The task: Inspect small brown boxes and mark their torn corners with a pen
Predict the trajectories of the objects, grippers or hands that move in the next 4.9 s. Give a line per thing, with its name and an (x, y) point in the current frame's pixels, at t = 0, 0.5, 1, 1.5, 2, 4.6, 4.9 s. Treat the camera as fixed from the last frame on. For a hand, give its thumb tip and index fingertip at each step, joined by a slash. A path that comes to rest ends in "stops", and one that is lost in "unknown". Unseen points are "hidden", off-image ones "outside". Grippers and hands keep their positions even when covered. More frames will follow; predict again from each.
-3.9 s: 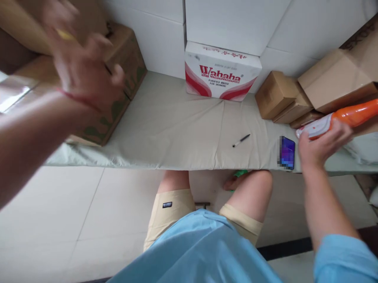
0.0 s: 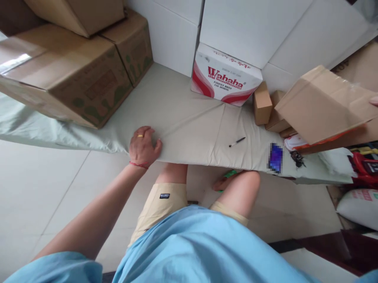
taped brown box with torn corner: hidden (233, 172) (209, 179) (216, 181) (209, 177) (230, 187) (219, 192)
left hand: (160, 140)/(156, 131) (199, 196)/(192, 150) (198, 194)/(197, 161) (200, 198)/(191, 159) (201, 196)/(191, 160) (203, 177)/(201, 173) (187, 179)/(183, 165)

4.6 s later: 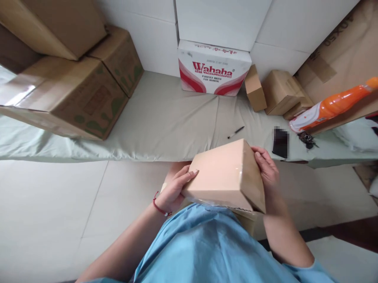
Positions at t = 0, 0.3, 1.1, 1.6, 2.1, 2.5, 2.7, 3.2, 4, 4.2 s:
taped brown box with torn corner: (226, 177) (212, 182) (212, 168) (207, 161) (204, 150) (206, 156) (206, 152) (205, 152) (205, 155) (206, 155)
black and clear pen: (236, 132) (236, 132) (236, 132) (236, 132) (236, 132) (239, 130) (239, 134) (262, 120) (233, 115) (228, 115)
left hand: (199, 171)/(201, 168) (182, 173)/(179, 162) (193, 193)/(213, 185) (210, 198)/(209, 185) (211, 175)/(212, 160) (222, 188)/(224, 156) (220, 181)/(224, 152) (219, 179)/(231, 152) (220, 181)/(230, 155) (220, 183)/(229, 155)
right hand: (253, 153)/(247, 149) (247, 149)/(243, 143) (236, 183)/(232, 177) (224, 189)/(220, 179) (225, 161)/(227, 165) (239, 136)/(235, 132) (239, 136)/(238, 135) (247, 118)/(256, 119) (221, 122)/(221, 129) (223, 122)/(222, 128)

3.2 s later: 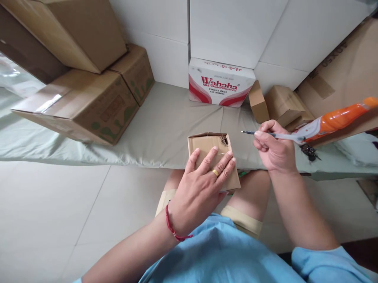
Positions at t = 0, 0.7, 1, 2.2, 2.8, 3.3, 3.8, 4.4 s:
taped brown box with torn corner: (213, 161) (212, 163) (213, 164) (213, 164) (212, 162) (212, 151) (212, 153) (209, 151)
black and clear pen: (270, 135) (245, 132) (241, 133) (239, 139) (246, 140) (246, 146) (246, 146) hidden
black smartphone: (283, 154) (283, 154) (283, 154) (283, 154) (283, 154) (284, 149) (282, 160) (246, 159)
left hand: (225, 188)/(238, 162) (226, 190)/(237, 165) (226, 192)/(236, 165) (225, 191)/(236, 165) (218, 187)/(227, 175) (213, 179)/(227, 163) (212, 180)/(224, 165) (214, 177)/(225, 166)
right hand: (255, 131)/(262, 132) (230, 133)/(229, 140) (231, 134)/(230, 139) (237, 140)/(235, 147) (250, 142)/(247, 141) (272, 152)/(292, 155) (273, 160)/(294, 163) (233, 171)/(255, 152)

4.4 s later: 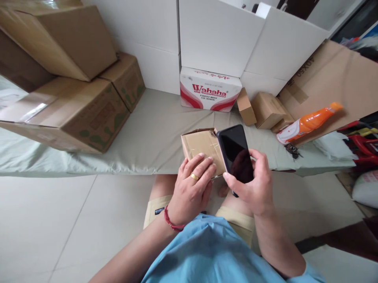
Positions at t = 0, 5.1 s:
taped brown box with torn corner: (203, 153) (52, 69)
black smartphone: (236, 157) (266, 150)
left hand: (208, 178)/(218, 167) (141, 211)/(142, 212)
right hand: (226, 171)/(244, 152) (268, 106)/(281, 106)

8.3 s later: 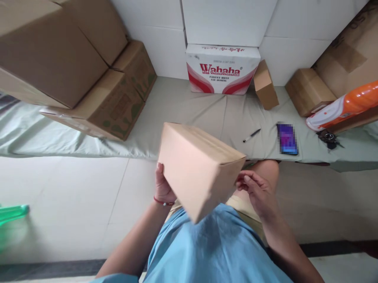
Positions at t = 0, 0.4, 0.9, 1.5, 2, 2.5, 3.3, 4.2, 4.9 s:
plain brown box with torn corner: (200, 169) (218, 166) (235, 181) (228, 180) (224, 177) (212, 156) (194, 125) (196, 129) (197, 130)
black and clear pen: (252, 135) (252, 135) (252, 135) (252, 135) (252, 135) (252, 137) (296, 132) (251, 140) (248, 145)
right hand: (245, 177)/(239, 175) (257, 173)/(244, 170) (273, 176)/(264, 161) (261, 175)/(258, 163) (258, 189)/(267, 165) (259, 138)/(255, 134) (275, 125)/(276, 127) (229, 136)/(227, 134) (226, 142)/(224, 143)

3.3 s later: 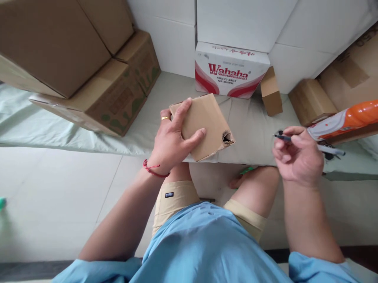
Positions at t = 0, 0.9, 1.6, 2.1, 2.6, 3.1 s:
black and clear pen: (309, 145) (263, 150) (259, 154) (261, 155) (278, 154) (261, 146)
left hand: (203, 133)/(192, 101) (205, 138)/(194, 105) stops
right hand: (288, 135)/(287, 138) (240, 142)/(238, 140) (236, 148)/(233, 149) (239, 150)/(236, 152) (249, 146)/(246, 146) (260, 142)/(255, 140)

